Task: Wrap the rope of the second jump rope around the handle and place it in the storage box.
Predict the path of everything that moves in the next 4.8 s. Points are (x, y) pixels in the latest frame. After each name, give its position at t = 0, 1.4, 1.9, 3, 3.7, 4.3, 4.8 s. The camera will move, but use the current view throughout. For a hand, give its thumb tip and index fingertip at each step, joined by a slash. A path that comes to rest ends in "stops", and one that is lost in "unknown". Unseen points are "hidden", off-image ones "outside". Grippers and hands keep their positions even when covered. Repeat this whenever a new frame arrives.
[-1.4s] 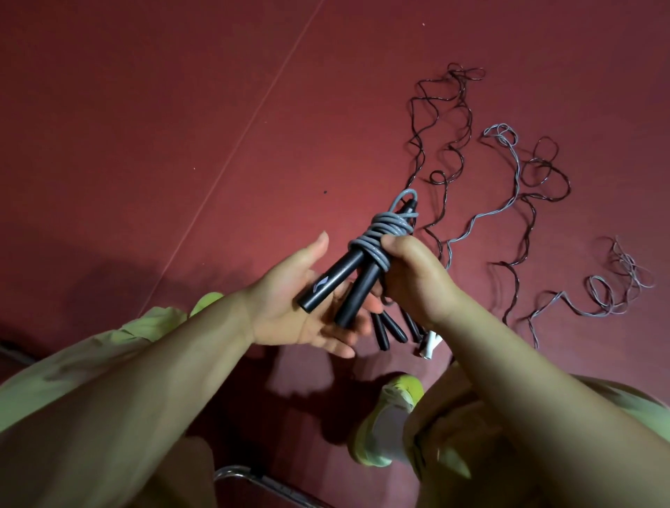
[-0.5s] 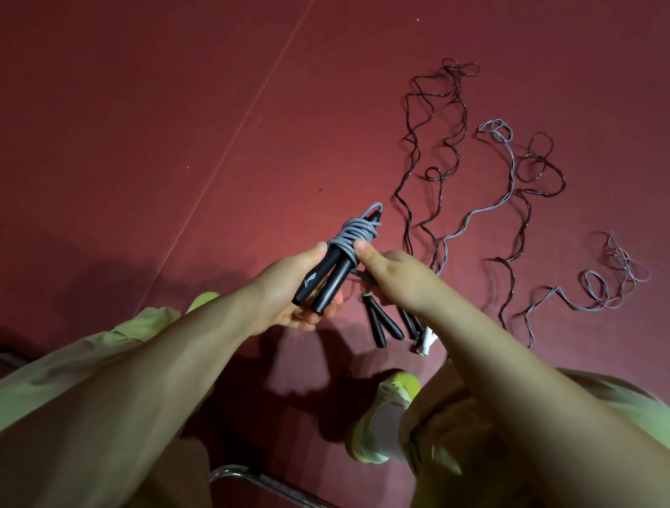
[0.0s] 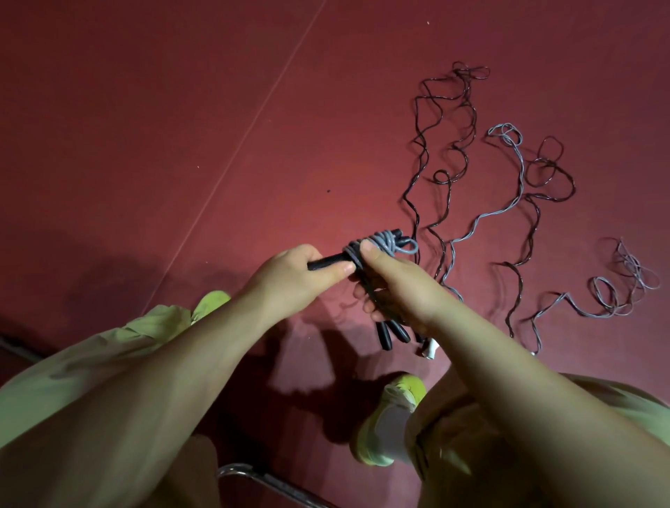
gray jump rope with black handles: (356, 253) (360, 241) (367, 242) (356, 244) (370, 257) (378, 238) (367, 245)
left hand: (349, 258)/(319, 274) (331, 237)/(352, 295) (344, 257)/(322, 272) (329, 240)/(351, 294) (363, 291)/(332, 281) (332, 228)/(384, 300) (344, 249)/(364, 305)
right hand: (358, 241)/(346, 278) (369, 244)/(374, 281) (363, 245)/(354, 279) (366, 243)/(372, 294) (355, 248)/(348, 276) (375, 227)/(367, 266) (371, 238)/(385, 294)

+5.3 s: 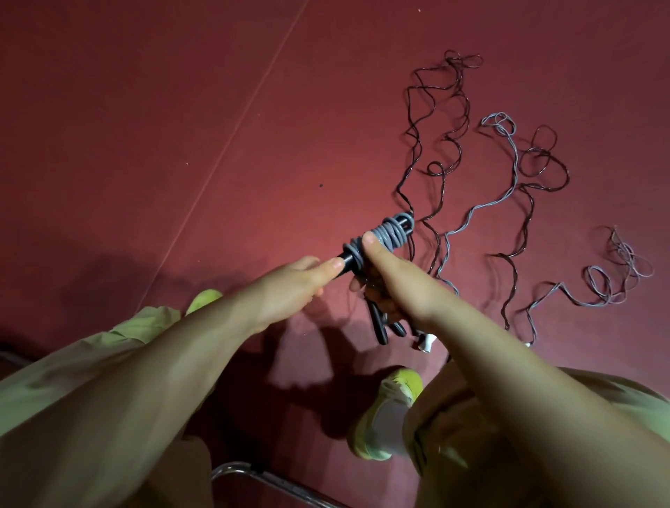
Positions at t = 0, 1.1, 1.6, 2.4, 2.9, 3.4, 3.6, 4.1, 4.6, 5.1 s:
gray jump rope with black handles: (361, 249) (361, 240) (354, 242) (364, 243) (353, 254) (348, 246) (349, 243) (359, 251) (360, 246) (352, 243)
left hand: (338, 256)/(337, 273) (324, 231)/(364, 296) (331, 238)/(349, 292) (351, 266)/(320, 272) (335, 241)/(361, 312) (323, 233)/(340, 294) (327, 236)/(336, 290) (357, 266)/(333, 280) (336, 230)/(366, 295) (329, 231)/(346, 290)
right hand: (361, 230)/(350, 285) (361, 240)/(372, 271) (356, 240)/(370, 292) (350, 245)/(362, 283) (353, 262)/(366, 291) (350, 250)/(378, 284) (352, 252)/(382, 286) (354, 246)/(378, 284) (368, 251)/(370, 271) (361, 248)/(392, 276)

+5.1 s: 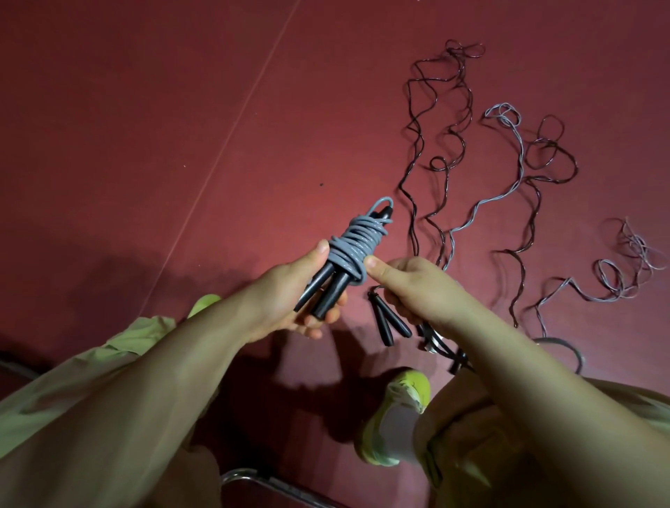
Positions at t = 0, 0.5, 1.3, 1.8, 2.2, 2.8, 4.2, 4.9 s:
gray jump rope with black handles: (353, 249) (355, 261) (358, 262) (360, 269) (358, 263) (368, 278) (339, 261) (337, 278)
left hand: (328, 238)/(348, 299) (340, 251)/(327, 287) (357, 282)/(331, 276) (335, 242)/(362, 317) (347, 246)/(347, 303) (350, 263)/(371, 320) (359, 294)/(349, 257) (355, 284)/(341, 276)
right hand: (362, 255)/(396, 283) (359, 253)/(369, 299) (365, 247)/(391, 286) (374, 251)/(383, 279) (368, 246)/(371, 293) (376, 254)/(389, 282) (369, 253)/(349, 278) (389, 286)/(378, 284)

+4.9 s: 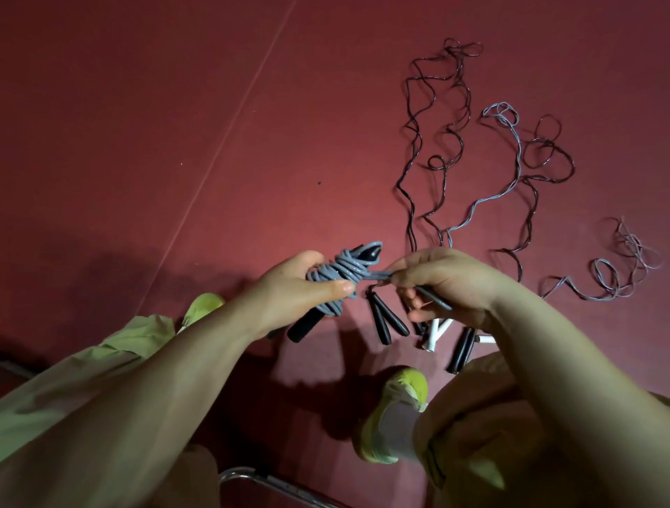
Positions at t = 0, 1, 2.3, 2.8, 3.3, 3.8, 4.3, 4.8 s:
gray jump rope with black handles: (335, 277) (329, 273) (338, 270) (345, 286) (344, 300) (342, 285) (351, 292) (357, 287)
left hand: (353, 283)/(339, 275) (343, 280)/(351, 270) (354, 284)/(358, 251) (363, 314)/(360, 226) (360, 329)/(378, 255) (361, 303)/(358, 255) (365, 314)/(368, 261) (371, 306)/(376, 269)
right hand: (387, 285)/(376, 282) (375, 304)/(381, 288) (380, 241)/(378, 239) (375, 265)/(380, 263) (366, 262)/(366, 270) (371, 254)/(375, 253) (392, 224)/(365, 257) (390, 231)/(390, 246)

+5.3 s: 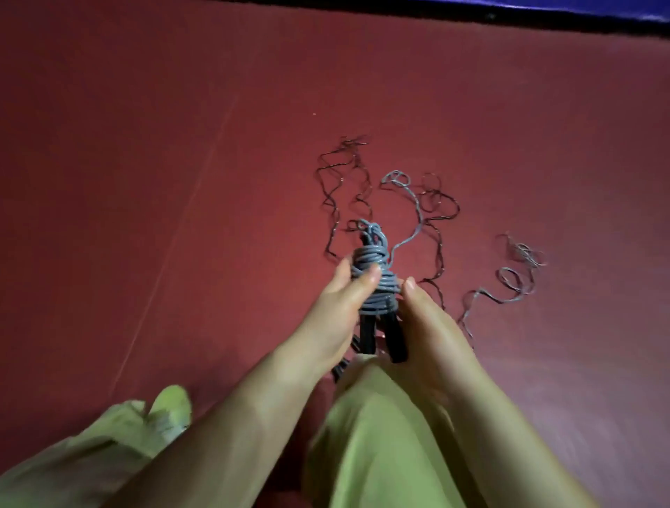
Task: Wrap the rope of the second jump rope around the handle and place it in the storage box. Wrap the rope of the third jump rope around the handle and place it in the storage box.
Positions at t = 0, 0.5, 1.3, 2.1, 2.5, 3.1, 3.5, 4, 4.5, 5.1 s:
gray jump rope with black handles: (377, 286) (594, 472) (529, 494) hidden hidden hidden hidden hidden hidden hidden
black jump rope with black handles: (344, 362) (344, 362) (344, 362) (344, 362) (325, 357) (282, 302) (256, 296) (231, 369) (194, 313) (212, 337)
left hand: (381, 270)/(384, 255) (604, 463)/(559, 416) (548, 467)/(511, 435) (323, 320)/(315, 319) (285, 337)/(283, 349) (287, 301)/(297, 320) (256, 306)/(275, 322) (259, 349)/(257, 344) (190, 284)/(212, 279) (248, 334)/(240, 328)
right hand: (394, 279)/(363, 281) (602, 470)/(567, 476) (533, 507)/outside (350, 330)/(344, 338) (311, 359)/(326, 350) (272, 284)/(278, 285) (259, 231)/(259, 252) (228, 274)/(263, 315) (229, 242)/(238, 297) (229, 304)/(229, 310)

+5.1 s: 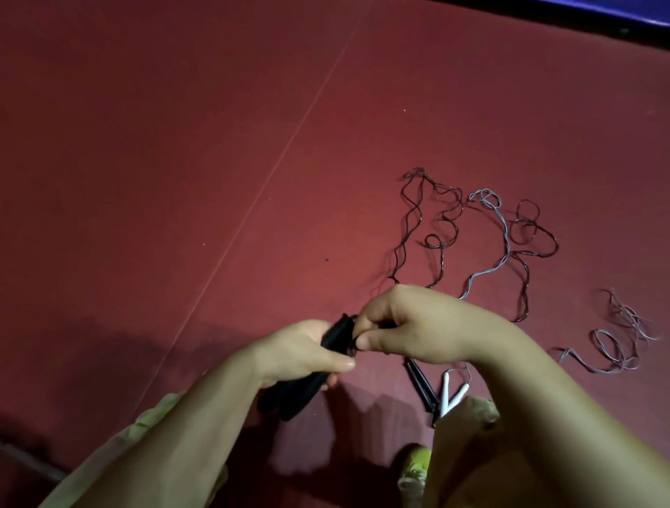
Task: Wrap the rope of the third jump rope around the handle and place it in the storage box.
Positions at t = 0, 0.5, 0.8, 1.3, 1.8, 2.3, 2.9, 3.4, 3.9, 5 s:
black jump rope with black handles: (317, 367) (328, 366) (302, 339) (301, 335) (275, 320) (351, 379) (307, 342) (315, 332) (317, 317) (329, 310)
left hand: (354, 370)/(348, 362) (365, 374)/(373, 351) (332, 322)/(352, 300) (338, 302)/(339, 292) (303, 289)/(301, 281) (380, 384)/(373, 387) (347, 315)/(349, 289) (335, 326)/(350, 307) (334, 329)/(315, 335) (319, 289)/(337, 336)
right hand: (352, 338)/(356, 348) (337, 287)/(350, 311) (351, 291)/(334, 290) (331, 289)/(358, 298) (344, 318)/(345, 316) (347, 343)/(348, 340) (333, 287)/(318, 305) (344, 266)/(344, 296) (347, 276)/(334, 314) (348, 274)/(357, 312)

